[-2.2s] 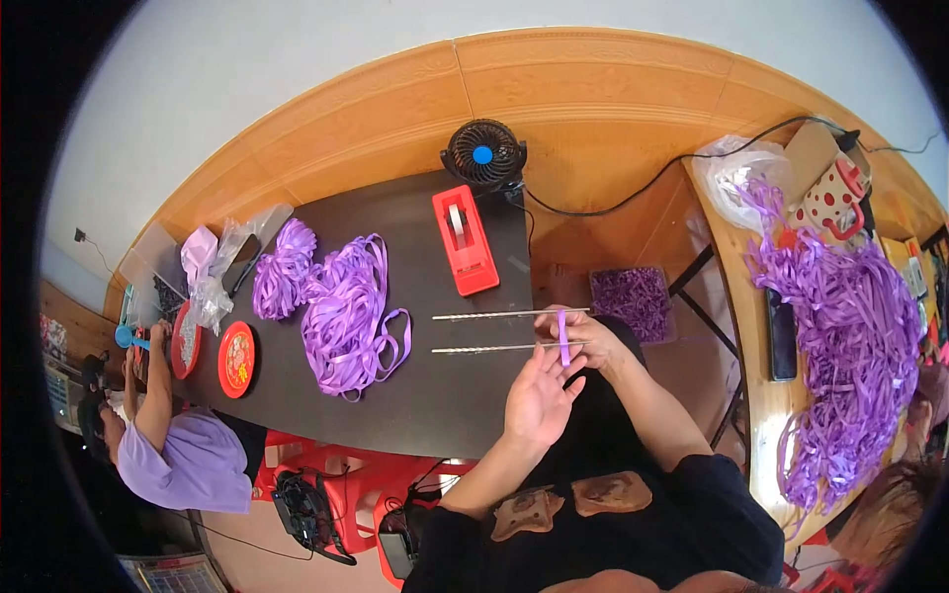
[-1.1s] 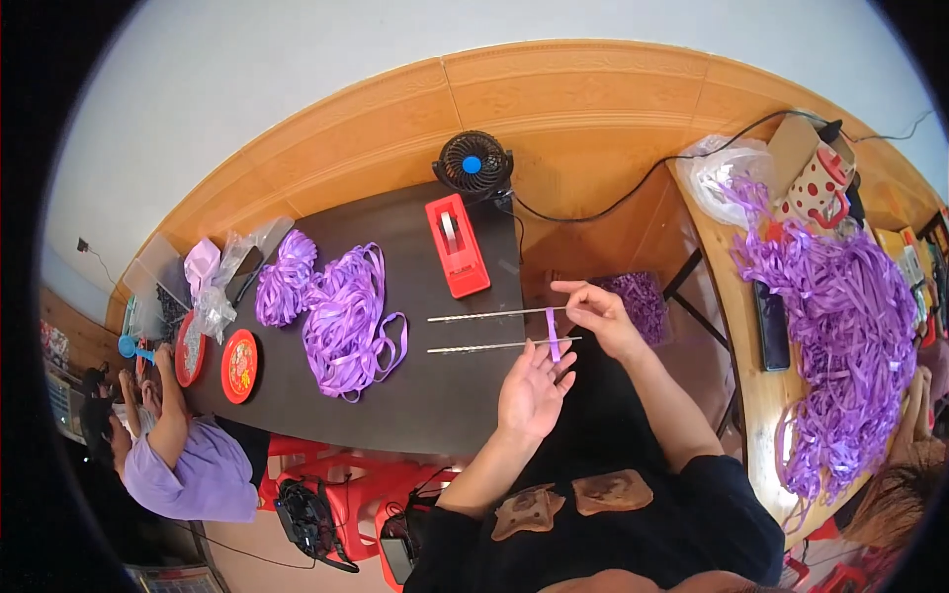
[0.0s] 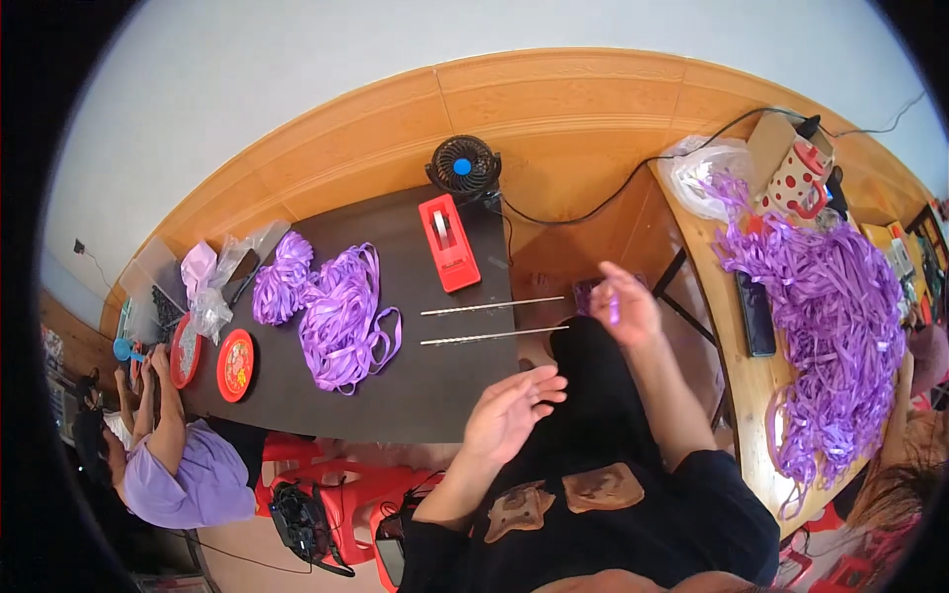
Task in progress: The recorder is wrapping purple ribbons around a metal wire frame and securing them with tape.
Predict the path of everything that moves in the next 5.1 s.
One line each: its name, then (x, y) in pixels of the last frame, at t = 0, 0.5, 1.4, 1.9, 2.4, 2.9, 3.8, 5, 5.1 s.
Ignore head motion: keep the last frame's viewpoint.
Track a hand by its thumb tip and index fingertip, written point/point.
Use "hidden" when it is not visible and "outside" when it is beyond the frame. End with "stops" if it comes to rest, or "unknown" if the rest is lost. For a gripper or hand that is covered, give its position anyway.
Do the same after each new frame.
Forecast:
purple satin ribbon: (614, 307) (636, 298) hidden hidden hidden hidden hidden hidden hidden
purple satin ribbon: (394, 332) (394, 332) (489, 355) (538, 392) (555, 404) (593, 380) (516, 348) (529, 346) (530, 344)
left hand: (525, 383)/(550, 369) (429, 367)/(431, 357) (486, 357)/(493, 327) (519, 361)/(523, 354) (558, 378)/(567, 376) (573, 470)/(579, 460) (483, 321)/(483, 292) (540, 330)/(480, 248) (540, 329)/(485, 248)
right hand: (615, 282)/(601, 267) (647, 291)/(646, 282) (503, 388)/(487, 333) (596, 374)/(591, 329) (596, 369)/(591, 353) (620, 309)/(615, 298) (565, 405)/(562, 394) (567, 429)/(564, 417) (569, 425)/(566, 414)

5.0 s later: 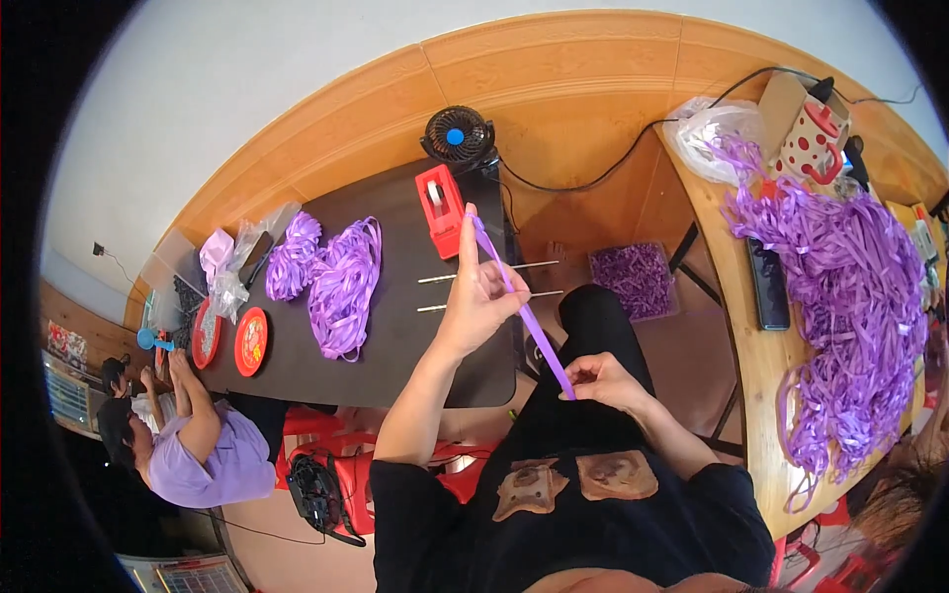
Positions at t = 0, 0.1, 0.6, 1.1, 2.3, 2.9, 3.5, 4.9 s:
purple satin ribbon: (526, 313) (528, 311) (539, 317) (560, 342) (550, 394) (537, 393) (567, 356) (550, 305)
left hand: (527, 294)/(464, 214) (526, 293)/(469, 214) (507, 274)/(505, 233) (550, 336)/(568, 339) (547, 365)/(549, 381) (550, 363)/(547, 383) (554, 371)/(568, 374) (558, 334)/(565, 330)
right hand: (564, 399)/(562, 386) (567, 395)/(565, 383) (571, 387)/(572, 379) (578, 338)/(572, 315) (580, 376)/(568, 363) (579, 378)/(564, 362) (582, 342)/(575, 332) (537, 305)/(536, 302)

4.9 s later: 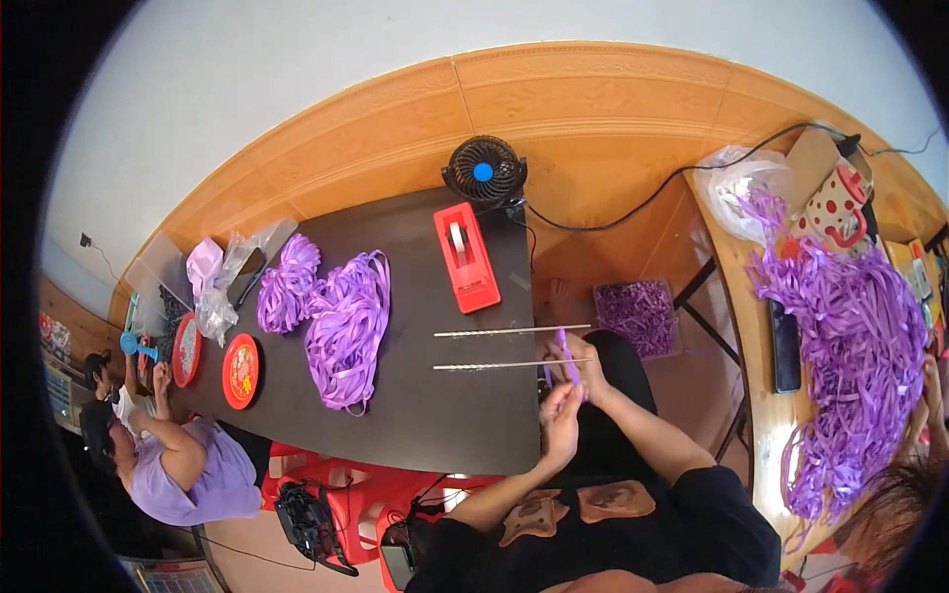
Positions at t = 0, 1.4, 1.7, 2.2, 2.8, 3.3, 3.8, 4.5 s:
purple satin ribbon: (568, 357) (565, 405) (561, 394) (565, 388) (564, 395) (566, 404) (575, 410) (589, 405)
left hand: (576, 389)/(583, 386) (560, 489)/(564, 484) (557, 460)/(548, 445) (566, 464)/(564, 459) (565, 476)/(565, 471) (571, 439)/(569, 433) (573, 397)/(586, 390) (585, 349)/(592, 339)
right hand: (552, 356)/(551, 351) (578, 448)/(575, 448) (572, 465)/(572, 461) (569, 473)/(568, 465) (569, 478)/(570, 468) (572, 492)/(571, 479) (584, 496)/(577, 483) (584, 488)/(580, 479)

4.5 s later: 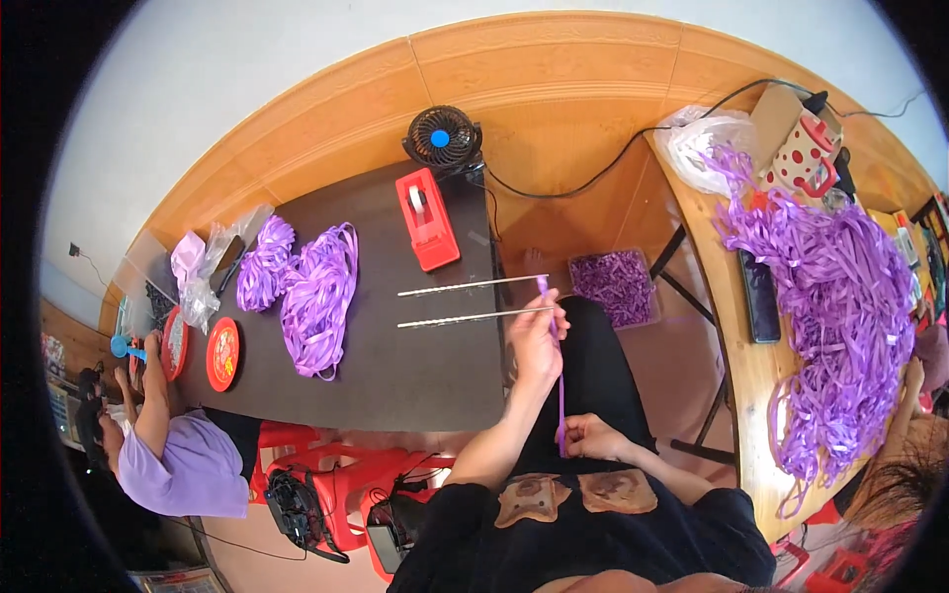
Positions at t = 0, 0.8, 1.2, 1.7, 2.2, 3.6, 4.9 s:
purple satin ribbon: (559, 363) (577, 398) (564, 394) (548, 398) (558, 385) (565, 389) (572, 395)
left hand: (550, 304)/(557, 295) (577, 399)/(580, 382) (566, 391)/(572, 372) (542, 376)/(548, 364) (551, 387)/(553, 371) (557, 389)/(564, 389) (560, 428)/(569, 437)
right hand: (562, 453)/(558, 444) (590, 376)/(585, 372) (579, 386)/(579, 381) (558, 401)/(566, 383) (569, 387)/(569, 380) (577, 388)/(557, 373) (577, 368)/(569, 358)

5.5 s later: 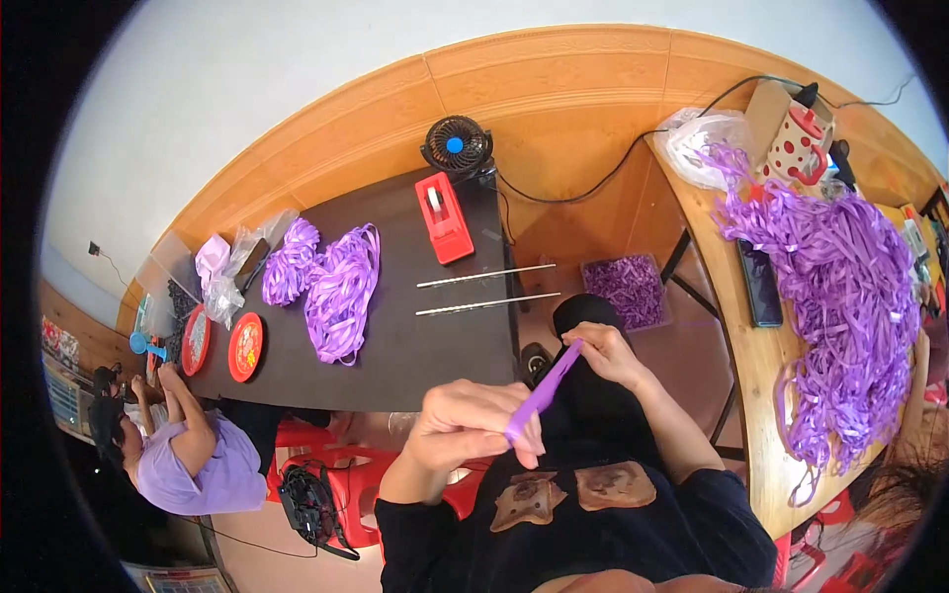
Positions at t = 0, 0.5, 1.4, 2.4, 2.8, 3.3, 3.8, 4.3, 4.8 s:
purple satin ribbon: (544, 390) (512, 365) (539, 341) (557, 375) (563, 357) (563, 370) (569, 379) (574, 379) (582, 346)
left hand: (506, 452)/(530, 452) (505, 363)/(490, 302) (502, 313)/(517, 283) (558, 362)/(574, 341) (555, 358)/(563, 365) (557, 367)/(562, 376) (554, 375)/(563, 382) (566, 389)/(579, 392) (581, 372)/(591, 366)
right hand: (578, 345)/(569, 340) (574, 360)/(569, 360) (590, 372)/(592, 362) (574, 360)/(573, 353) (571, 349)/(569, 348) (569, 363)/(570, 363) (577, 376)/(571, 351) (583, 364)/(573, 344) (587, 325)/(582, 308)

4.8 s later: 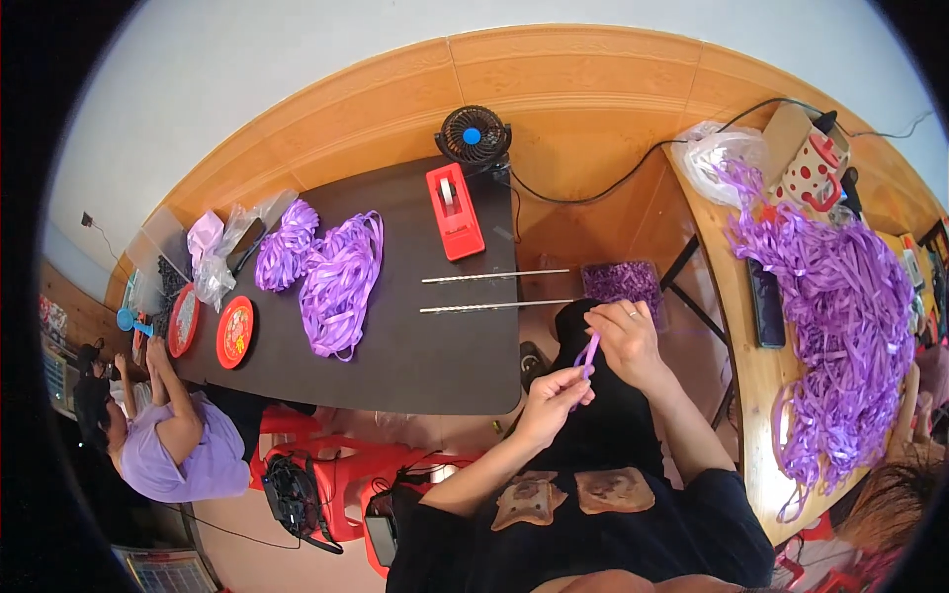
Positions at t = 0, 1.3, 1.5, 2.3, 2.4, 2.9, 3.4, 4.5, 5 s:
purple satin ribbon: (589, 356) (556, 348) (552, 348) (549, 355) (549, 358) (552, 363) (551, 363) (547, 341) (548, 343)
left hand: (586, 382)/(595, 376) (565, 414)/(577, 408) (557, 429)/(569, 420) (560, 437)/(549, 432) (557, 428)/(548, 424) (552, 370)/(559, 362) (554, 368)/(564, 363) (546, 370)/(559, 373) (547, 382)/(560, 386)
right hand: (596, 335)/(593, 318) (543, 372)/(535, 377) (550, 386)/(539, 391) (543, 450)/(539, 444) (542, 452)/(537, 444) (545, 459)/(540, 449) (549, 455)/(549, 442) (563, 361)/(550, 343) (559, 376)/(550, 354)

